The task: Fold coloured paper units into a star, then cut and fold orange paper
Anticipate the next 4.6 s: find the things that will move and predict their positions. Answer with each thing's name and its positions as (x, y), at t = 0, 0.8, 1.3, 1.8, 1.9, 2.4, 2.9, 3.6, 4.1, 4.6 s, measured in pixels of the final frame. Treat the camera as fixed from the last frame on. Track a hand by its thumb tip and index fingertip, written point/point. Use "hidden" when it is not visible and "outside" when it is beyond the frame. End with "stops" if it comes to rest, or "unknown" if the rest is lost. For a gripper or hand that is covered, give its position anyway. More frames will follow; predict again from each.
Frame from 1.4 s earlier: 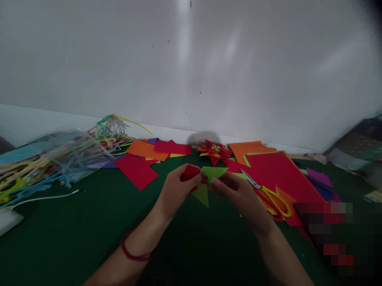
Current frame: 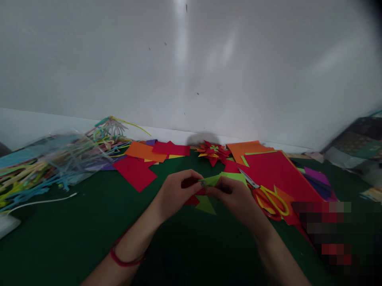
red and green folded paper star piece: (203, 190) (203, 196) (207, 199) (205, 193) (205, 193) (208, 200) (210, 208) (212, 199) (211, 204) (211, 203)
left hand: (204, 183)/(205, 184) (204, 184)/(203, 188) (210, 189)/(212, 192) (207, 191)/(202, 195) (207, 191)/(202, 195) (212, 196)/(208, 198) (219, 199)/(215, 199) (213, 186)/(211, 200) (212, 186)/(204, 203) (212, 186)/(207, 202)
right hand: (209, 188)/(207, 190) (210, 185)/(211, 189) (212, 182)/(216, 189) (208, 186)/(215, 189) (207, 186)/(215, 189) (212, 180)/(205, 176) (218, 173)/(201, 172) (219, 173)/(205, 176) (225, 170)/(208, 180) (220, 172)/(207, 178)

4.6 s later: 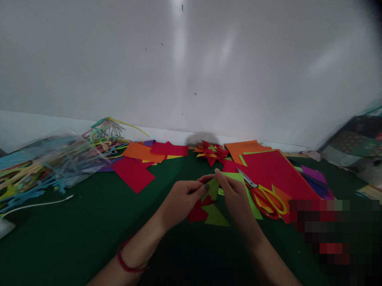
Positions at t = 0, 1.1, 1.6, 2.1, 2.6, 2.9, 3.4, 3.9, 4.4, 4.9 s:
red and green folded paper star piece: (208, 203) (205, 187) (204, 184) (203, 188) (203, 190) (202, 193) (205, 200) (205, 200) (205, 200) (204, 204)
left hand: (209, 186)/(203, 202) (205, 179)/(204, 181) (201, 181)/(197, 185) (199, 176)/(198, 184) (200, 176)/(200, 183) (199, 177)/(198, 187) (204, 181)/(202, 191) (204, 182)/(202, 192) (204, 183)/(203, 192) (207, 186)/(206, 194)
right hand: (217, 172)/(203, 178) (209, 178)/(208, 183) (208, 178)/(210, 183) (205, 181)/(212, 190) (204, 182)/(211, 191) (204, 189)/(207, 185) (212, 175)/(214, 178) (215, 173)/(218, 181) (216, 172)/(218, 183) (211, 175)/(213, 186)

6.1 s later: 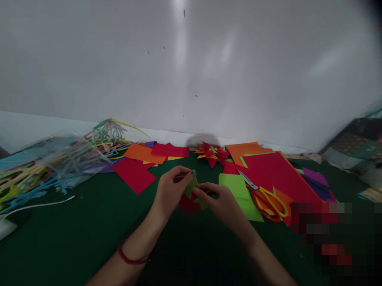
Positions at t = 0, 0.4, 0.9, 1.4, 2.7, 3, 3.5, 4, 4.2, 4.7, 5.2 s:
red and green folded paper star piece: (193, 195) (194, 199) (196, 200) (207, 182) (204, 178) (208, 172) (203, 174) (194, 175) (193, 187) (192, 179) (192, 179)
lime green paper square: (233, 186) (233, 186) (233, 186) (233, 186) (233, 186) (233, 186) (233, 186) (233, 186) (233, 186) (231, 187) (211, 194)
left hand: (194, 172)/(193, 175) (197, 174)/(196, 178) (198, 175)/(197, 181) (202, 184)/(202, 188) (200, 183)/(199, 186) (201, 187)/(211, 176) (206, 179)/(204, 177) (195, 175)/(191, 171) (189, 180)/(180, 167) (204, 209)/(198, 194) (197, 211)/(203, 195)
right hand: (196, 191)/(192, 192) (194, 198)/(200, 209) (198, 193)/(199, 205) (213, 175)/(210, 180) (217, 172)/(211, 176) (215, 174)/(209, 168) (214, 176)/(210, 175) (231, 166)/(226, 161) (234, 177)/(231, 171) (238, 198)/(226, 178) (219, 199)/(210, 193)

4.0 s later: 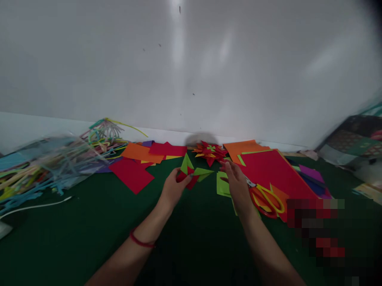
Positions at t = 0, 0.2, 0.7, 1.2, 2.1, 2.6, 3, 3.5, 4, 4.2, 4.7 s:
red and green folded paper star piece: (192, 173) (191, 186) (190, 177) stops
lime green paper square: (226, 184) (226, 184) (227, 184) (208, 186) (197, 203) (197, 203) (200, 207) (198, 213) stops
left hand: (192, 174)/(188, 169) (187, 179)/(178, 166) (202, 208)/(196, 193) (195, 209)/(201, 193) (190, 216)/(195, 214) (188, 209)/(192, 197) (194, 224)/(203, 212) (203, 249)/(203, 220) (205, 251)/(205, 222) (203, 248)/(205, 220) (201, 244)/(205, 218)
right hand: (227, 164)/(224, 159) (231, 175)/(229, 169) (236, 195)/(224, 177) (216, 197)/(208, 191) (210, 214)/(206, 211) (207, 209)/(207, 206) (210, 207)/(207, 207) (209, 211)/(206, 210) stops

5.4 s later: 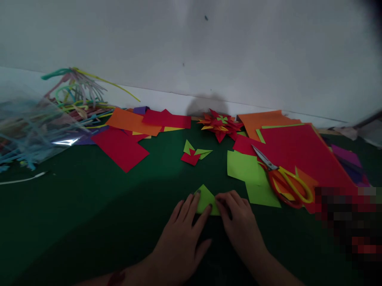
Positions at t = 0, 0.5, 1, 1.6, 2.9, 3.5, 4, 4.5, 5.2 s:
right hand: (221, 203)/(215, 200) (222, 202)/(216, 201) (223, 202)/(217, 201) (223, 202)/(218, 200) (220, 205)/(214, 198) (220, 209)/(215, 199) (239, 217)/(229, 212) (219, 212)/(215, 215) (218, 214)/(214, 212)

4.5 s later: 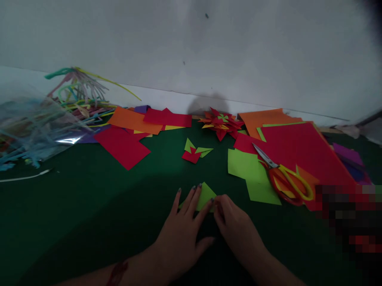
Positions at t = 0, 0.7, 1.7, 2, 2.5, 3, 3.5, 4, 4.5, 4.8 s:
lime green paper square: (205, 199) (201, 200) (207, 205) (209, 220) (206, 217) (212, 208) (209, 211) (213, 210) (213, 232) (213, 242)
left hand: (210, 236)/(214, 199) (184, 231)/(176, 197) (206, 249)/(213, 224) (201, 237)/(210, 231) (209, 256)/(213, 238) (191, 227)/(207, 222) (188, 217)/(200, 208) (205, 206)/(204, 209) (209, 217)/(207, 224) (209, 220)/(206, 227)
right hand: (219, 209)/(215, 212) (219, 211)/(214, 209) (226, 202)/(221, 193) (222, 204)/(214, 192) (217, 205)/(219, 208) (227, 201)/(219, 196) (220, 205)/(218, 184) (224, 194)/(220, 184) (218, 198)/(215, 204) (218, 199)/(213, 207)

